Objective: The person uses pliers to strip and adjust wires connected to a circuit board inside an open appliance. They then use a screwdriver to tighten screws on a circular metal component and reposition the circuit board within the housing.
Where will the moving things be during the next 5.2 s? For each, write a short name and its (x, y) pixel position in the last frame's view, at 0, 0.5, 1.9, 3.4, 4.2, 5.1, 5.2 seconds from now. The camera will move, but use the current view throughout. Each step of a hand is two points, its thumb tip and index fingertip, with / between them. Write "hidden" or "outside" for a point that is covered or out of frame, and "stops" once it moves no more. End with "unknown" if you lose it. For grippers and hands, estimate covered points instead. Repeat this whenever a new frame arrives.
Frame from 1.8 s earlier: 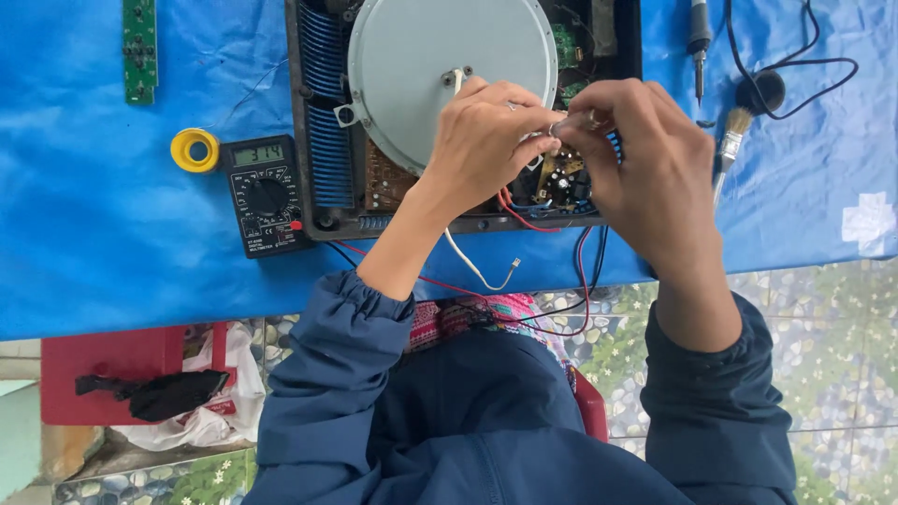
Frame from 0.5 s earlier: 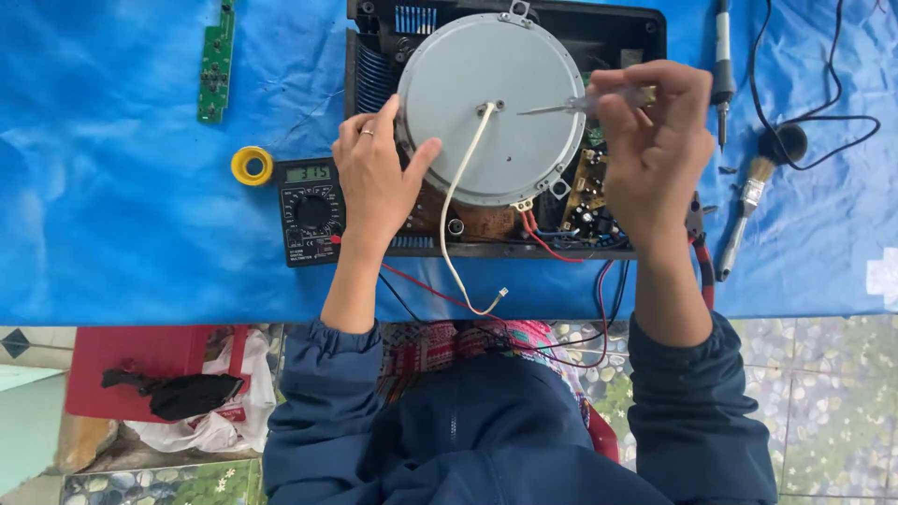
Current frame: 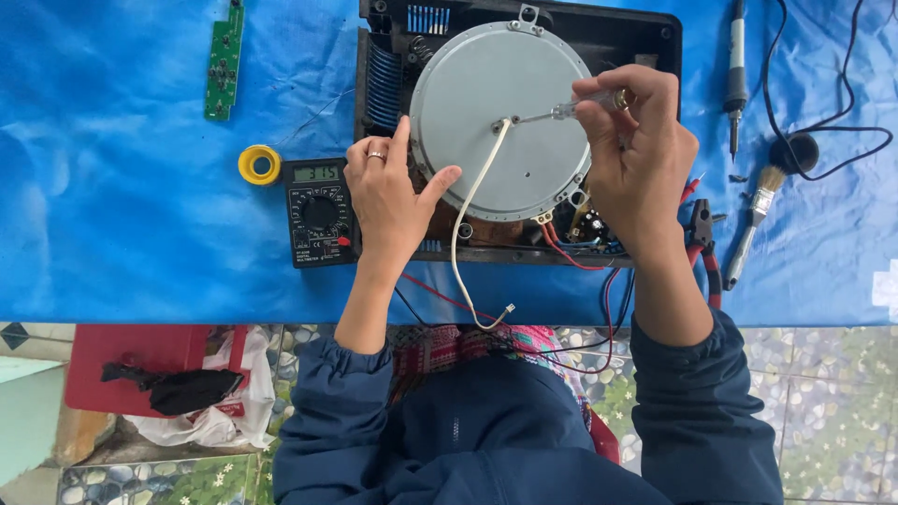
clear-handled tester screwdriver: (572, 108) (572, 101) (537, 99) (545, 53) (554, 56) (556, 72) (557, 73)
white sensor wire with metal bracket: (457, 224) (428, 190) (428, 185) (467, 220) stops
left hand: (457, 166)/(402, 118) (455, 164)/(442, 150) (451, 166)/(438, 171) (525, 113)/(524, 96) (525, 112)/(517, 115) stops
right hand: (586, 98)/(606, 83) (584, 87)/(607, 72) (575, 23)/(533, 83) (495, 26)/(530, 62) (514, 36)/(548, 82) unknown

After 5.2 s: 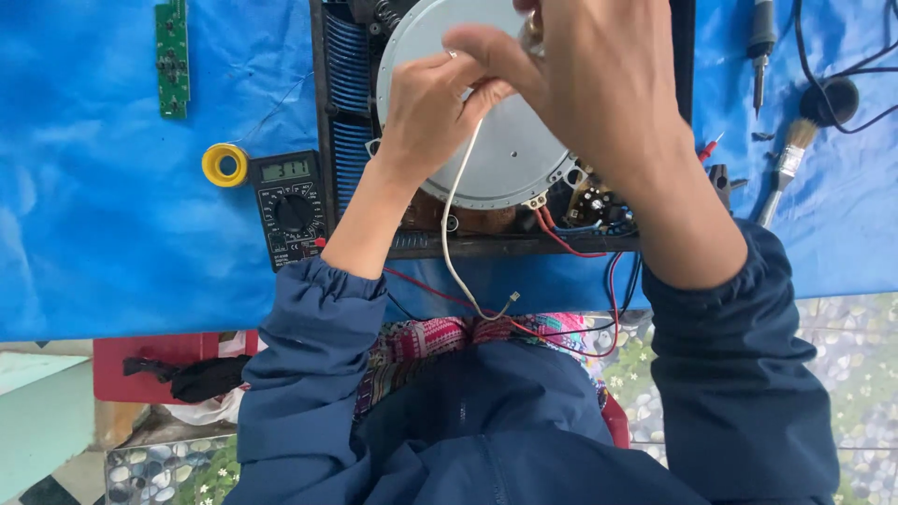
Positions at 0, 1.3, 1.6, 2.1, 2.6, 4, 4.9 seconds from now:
clear-handled tester screwdriver: (530, 39) (518, 33) (497, 53) (386, 18) (385, 18) (555, 62) (526, 71)
white sensor wire with metal bracket: (446, 213) (446, 213) (446, 213) (446, 213) (446, 213) (470, 226) (527, 209)
left hand: (505, 80)/(491, 82) (515, 82)/(484, 69) (502, 82)/(502, 68) (438, 32)/(430, 26) (437, 34)/(428, 25) (509, 188)/(477, 156) (524, 202)/(514, 154)
right hand: (459, 32)/(540, 20) (502, 42)/(515, 10) (512, 59)/(477, 31) (499, 90)/(511, 85) (552, 69)/(555, 69) (523, 64)/(535, 62) (498, 76)/(512, 67)

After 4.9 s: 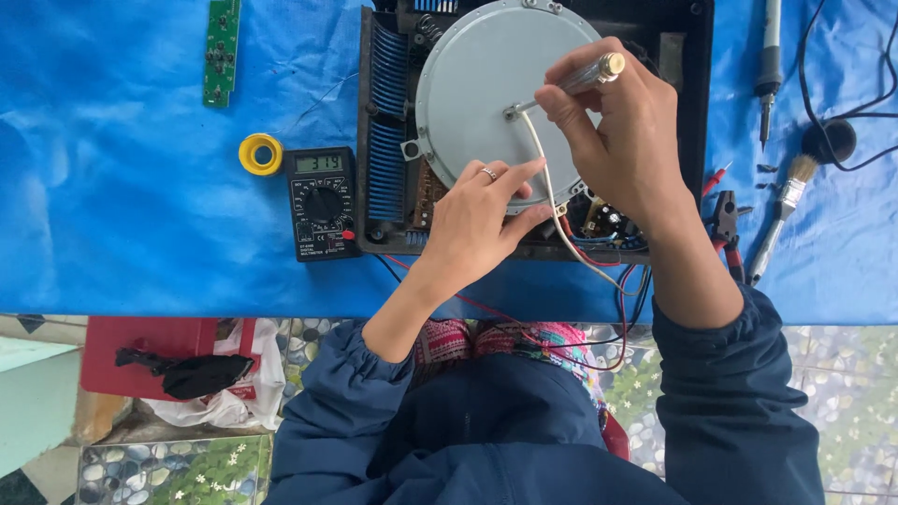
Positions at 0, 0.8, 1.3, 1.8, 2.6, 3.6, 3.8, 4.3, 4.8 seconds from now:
clear-handled tester screwdriver: (568, 86) (531, 51) (541, 57) (552, 63) (526, 54) (517, 67) (537, 53) (530, 63) (462, 56)
white sensor wire with metal bracket: (556, 213) (535, 218) stops
left hand: (549, 209)/(541, 165) (524, 92)/(522, 62) (511, 100)/(502, 101) (520, 97)/(512, 88) (522, 101)/(499, 89) (516, 102)/(505, 96) (531, 99)/(508, 87) (512, 99)/(499, 97) (485, 69)/(477, 56)
right hand: (542, 88)/(556, 82) (509, 73)/(524, 52) (527, 6)/(528, 68) (499, 70)/(541, 35) (512, 57)/(541, 58) (513, 86)/(513, 49) (530, 60)/(529, 34) (502, 80)/(534, 39) (521, 135)/(545, 135)

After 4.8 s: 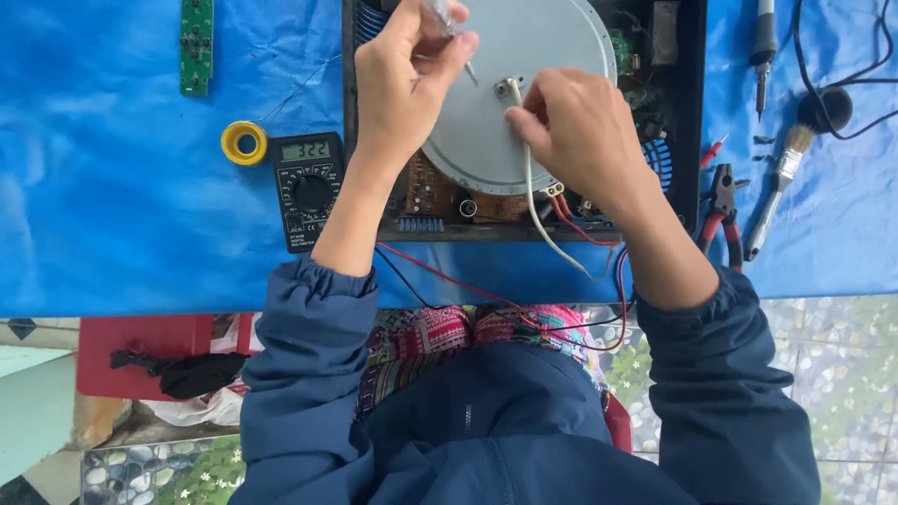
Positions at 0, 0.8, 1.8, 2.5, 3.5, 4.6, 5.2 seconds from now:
clear-handled tester screwdriver: (449, 28) (487, 72) (515, 84) (486, 26) (465, 38) (479, 48) (491, 52)
white sensor wire with metal bracket: (530, 196) (536, 208) (550, 189) (599, 156) (567, 137) (576, 171) (563, 169)
left hand: (473, 41)/(465, 27) (481, 89)/(470, 90) (528, 76)/(520, 73) (529, 54)/(530, 47) (501, 68)/(512, 59) (504, 87)/(496, 79) (519, 88)/(511, 71)
right hand: (513, 112)/(538, 112) (511, 106)/(526, 116) (542, 95)/(549, 112) (554, 63)/(548, 75) (542, 85)/(538, 88) (543, 84)/(541, 89) (538, 92)/(541, 97)

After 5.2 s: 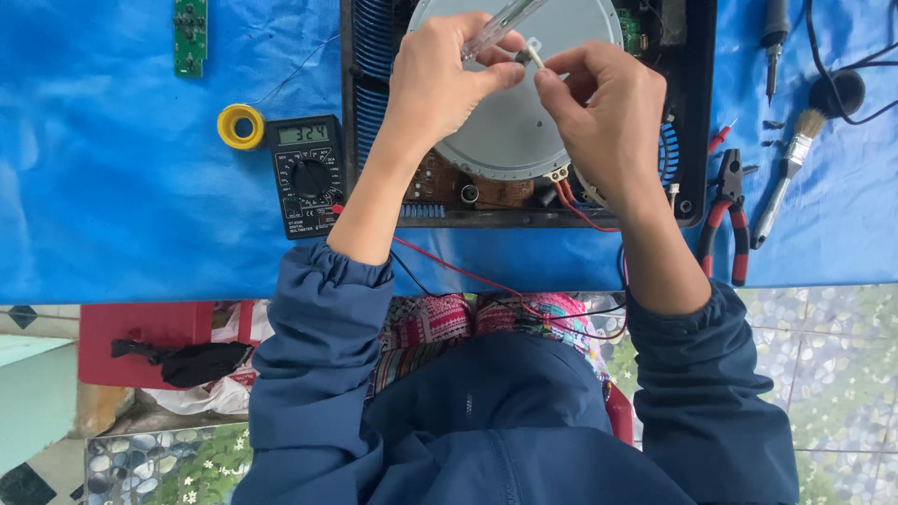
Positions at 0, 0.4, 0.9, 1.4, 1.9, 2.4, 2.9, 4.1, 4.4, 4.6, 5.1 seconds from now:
clear-handled tester screwdriver: (494, 31) (499, 36) (492, 42) (495, 47) (483, 41) (509, 33) (580, 57) (605, 55) (615, 57) (620, 56) (592, 40)
white sensor wire with metal bracket: (568, 151) (522, 182) (524, 177) (521, 170) (527, 174) (527, 174) (537, 176) (538, 173) (544, 172) stops
left hand: (522, 69)/(514, 51) (499, 63)/(499, 52) (495, 57)/(485, 56) (498, 58)/(488, 56) (479, 58)/(477, 54) (487, 65)/(489, 53) (494, 82)/(504, 65) (508, 62)/(502, 58) (508, 61)/(502, 62) (510, 62)/(511, 49) (490, 71)/(514, 48)
right hand: (542, 73)/(545, 78) (528, 88)/(526, 91) (541, 54)/(531, 41) (532, 60)/(537, 42) (501, 105)/(517, 54) (512, 83)/(542, 29) (597, 37)/(622, 34) (624, 40)/(654, 38) (634, 40)/(663, 42) (636, 47)/(661, 43) (591, 28)/(621, 21)

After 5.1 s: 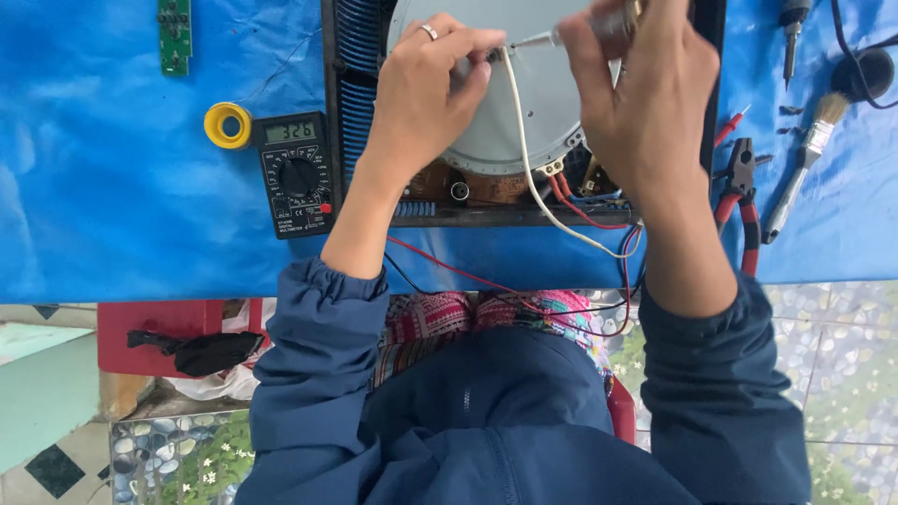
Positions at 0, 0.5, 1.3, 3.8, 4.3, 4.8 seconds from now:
clear-handled tester screwdriver: (575, 32) (636, 44) (547, 30) hidden hidden hidden
white sensor wire with metal bracket: (529, 174) (525, 175) (522, 178) (514, 178) stops
left hand: (476, 64)/(500, 39) (483, 53)/(502, 46) (483, 55)/(491, 52) (511, 49)/(500, 36) (490, 44)/(483, 64) (487, 44)/(492, 49)
right hand: (574, 19)/(606, 10) (665, 12)/(698, 15) (532, 27)/(560, 4) unknown

